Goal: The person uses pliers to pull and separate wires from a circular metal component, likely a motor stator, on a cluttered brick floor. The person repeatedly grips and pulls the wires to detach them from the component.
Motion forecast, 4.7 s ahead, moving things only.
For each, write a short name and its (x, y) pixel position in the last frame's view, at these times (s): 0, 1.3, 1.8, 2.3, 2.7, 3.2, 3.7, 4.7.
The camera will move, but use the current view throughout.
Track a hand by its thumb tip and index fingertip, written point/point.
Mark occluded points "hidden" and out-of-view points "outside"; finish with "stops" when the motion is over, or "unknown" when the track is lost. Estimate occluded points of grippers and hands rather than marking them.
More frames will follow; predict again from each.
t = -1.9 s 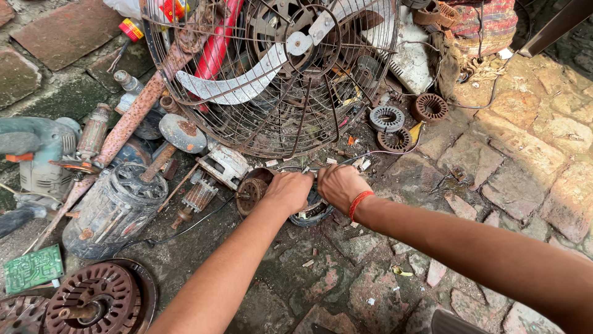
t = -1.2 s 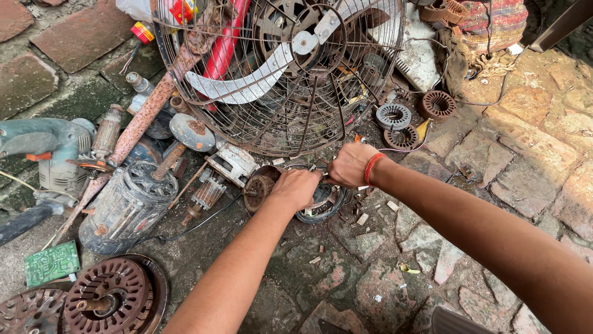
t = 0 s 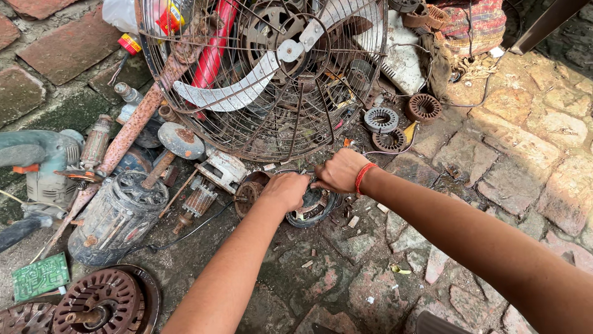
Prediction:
round metal motor housing: (309, 202) (311, 201) (308, 198) (312, 198) (333, 189) (326, 202) stops
pliers: (315, 178) (323, 180) (353, 165) (352, 166) (352, 167) (336, 179) hidden hidden
dark wire bundle with white insulation bits: hidden (323, 186) (342, 167) (344, 170) hidden hidden hidden hidden
left hand: (294, 198)/(301, 190) (296, 191)/(304, 185) (291, 191)/(299, 180) (296, 188)/(298, 184) (314, 183)/(315, 179) (314, 203)/(305, 197) (315, 190)/(310, 187) (312, 185)/(313, 186)
right hand: (313, 187)/(333, 173) (331, 186)/(343, 176) (356, 173)/(376, 163) (360, 173)/(374, 156) (351, 182)/(359, 167) (337, 182)/(339, 174) (335, 188)/(350, 165) (342, 170)/(350, 167)

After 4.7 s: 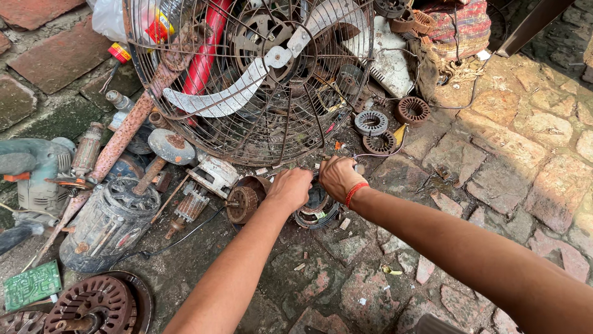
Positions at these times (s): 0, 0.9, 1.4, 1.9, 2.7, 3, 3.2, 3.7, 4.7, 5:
pliers: hidden (342, 193) (334, 175) (313, 182) (314, 180) (313, 179) (313, 179) (314, 183) (317, 190) (319, 190)
left hand: (303, 186)/(304, 187) (284, 183)/(289, 179) (295, 185)/(294, 181) (303, 205)/(290, 194) (299, 195)/(293, 194) (300, 193)/(294, 191) (300, 195)/(293, 193) (294, 196)/(296, 196) (288, 200)/(297, 196) (292, 200)/(299, 196)
right hand: (332, 171)/(340, 169) (347, 203)/(371, 193) (325, 191)/(348, 174) (314, 189)/(328, 180) (315, 186)/(338, 175) (314, 184)/(336, 171) (314, 184)/(335, 170) (328, 179)/(338, 171) (325, 196)/(345, 182) (326, 194)/(343, 182)

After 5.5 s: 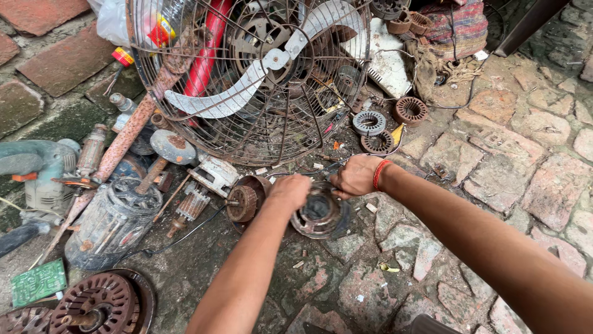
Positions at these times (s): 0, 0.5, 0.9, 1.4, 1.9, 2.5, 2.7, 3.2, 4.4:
round metal motor housing: (319, 212) (316, 211) (317, 212) (321, 213) (322, 212) (323, 211) (323, 211) (323, 211) (327, 199)
pliers: (332, 180) (344, 152) (340, 168) hidden hidden (326, 184) (327, 182) (331, 182) hidden
right hand: (335, 193)/(345, 180) (346, 151)/(365, 142) (338, 191)/(363, 171) (328, 192)/(347, 177) (326, 192)/(352, 182) (328, 193)/(346, 168) (328, 189)/(346, 171) (332, 185)/(354, 187) (338, 169)/(350, 175)

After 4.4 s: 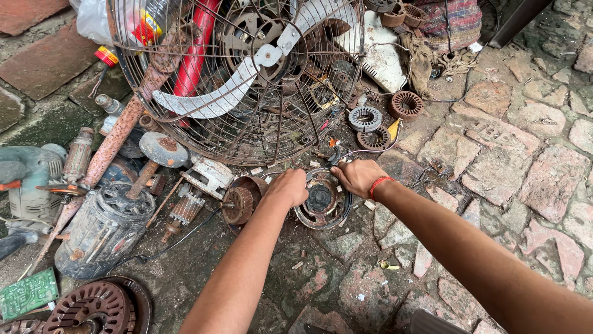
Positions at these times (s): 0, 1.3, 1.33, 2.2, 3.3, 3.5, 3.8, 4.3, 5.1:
round metal motor housing: (322, 199) (319, 198) (319, 198) (319, 204) (323, 205) (323, 207) (316, 207) (296, 202) (299, 204)
pliers: hidden hidden hidden (341, 169) (328, 170) (326, 170) (327, 173) hidden hidden
black wire coil: (341, 214) (341, 214) (341, 214) (341, 214) (328, 176) (326, 171) (332, 180) (303, 178) hidden
left hand: (300, 194)/(299, 189) (295, 201)/(296, 200) (295, 201)/(296, 199) (299, 204)/(296, 195) (318, 191)/(307, 180) (317, 186)/(313, 183) (300, 192)/(299, 187) (278, 192)/(275, 183) (284, 195)/(279, 185)
right hand: (332, 169)/(344, 174) (333, 173)/(339, 174) (333, 172)/(338, 174) (338, 182)/(349, 189) (334, 189)/(342, 174) (337, 185)/(343, 175) (333, 181)/(336, 175) (309, 188)/(319, 174) (304, 175)/(308, 176)

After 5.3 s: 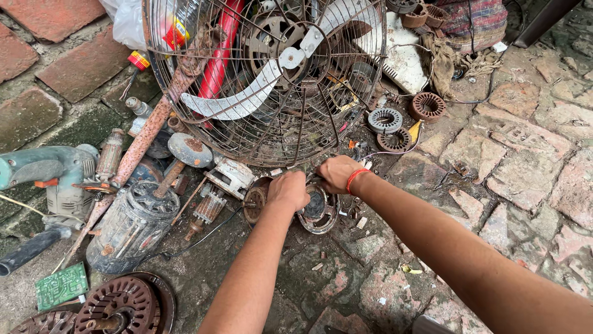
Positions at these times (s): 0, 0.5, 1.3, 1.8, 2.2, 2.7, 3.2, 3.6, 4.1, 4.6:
round metal motor housing: (317, 207) (313, 204) (315, 204) (314, 206) (311, 204) (313, 205) (312, 205) (317, 219) (310, 212) (304, 211)
pliers: hidden hidden hidden hidden hidden (307, 188) (309, 188) (316, 193) (340, 168) (342, 159)
small black round cap: (314, 205) (314, 205) (314, 205) (314, 205) (314, 205) (314, 205) (314, 205) (326, 200) (339, 193) (328, 161)
left hand: (302, 196)/(298, 185) (301, 197)/(295, 188) (299, 194)/(295, 190) (299, 196)/(297, 186) (293, 192)/(298, 181) (295, 192)/(297, 184) (295, 193)/(298, 184) (296, 194)/(300, 194) (294, 196)/(294, 189) (291, 198)/(286, 186)
right hand: (323, 183)/(329, 177) (349, 166)/(350, 165) (328, 183)/(332, 179) (333, 178)/(340, 177) (352, 171)/(354, 171) (320, 200)/(312, 191) (321, 202)/(316, 196) (339, 221)/(333, 209) (350, 187)/(350, 182) (344, 173)/(343, 168)

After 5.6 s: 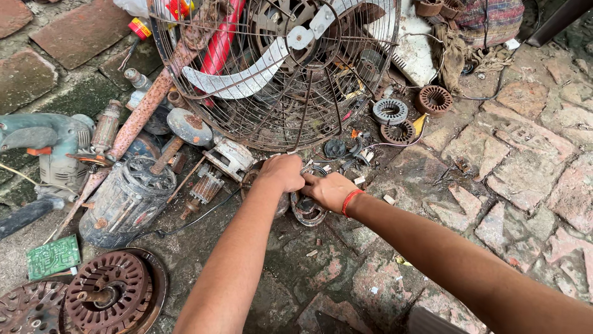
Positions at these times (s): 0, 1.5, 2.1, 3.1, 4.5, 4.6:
pliers: (305, 181) (339, 175) (361, 174) (317, 194) (312, 191) (312, 192)
black wire coil: hidden (342, 191) (355, 184) (363, 163) stops
right hand: (315, 194)/(303, 192) (347, 187)/(349, 181) (380, 178)/(379, 175) (316, 206)/(325, 196) (310, 200)/(319, 192) (312, 200)/(321, 192)

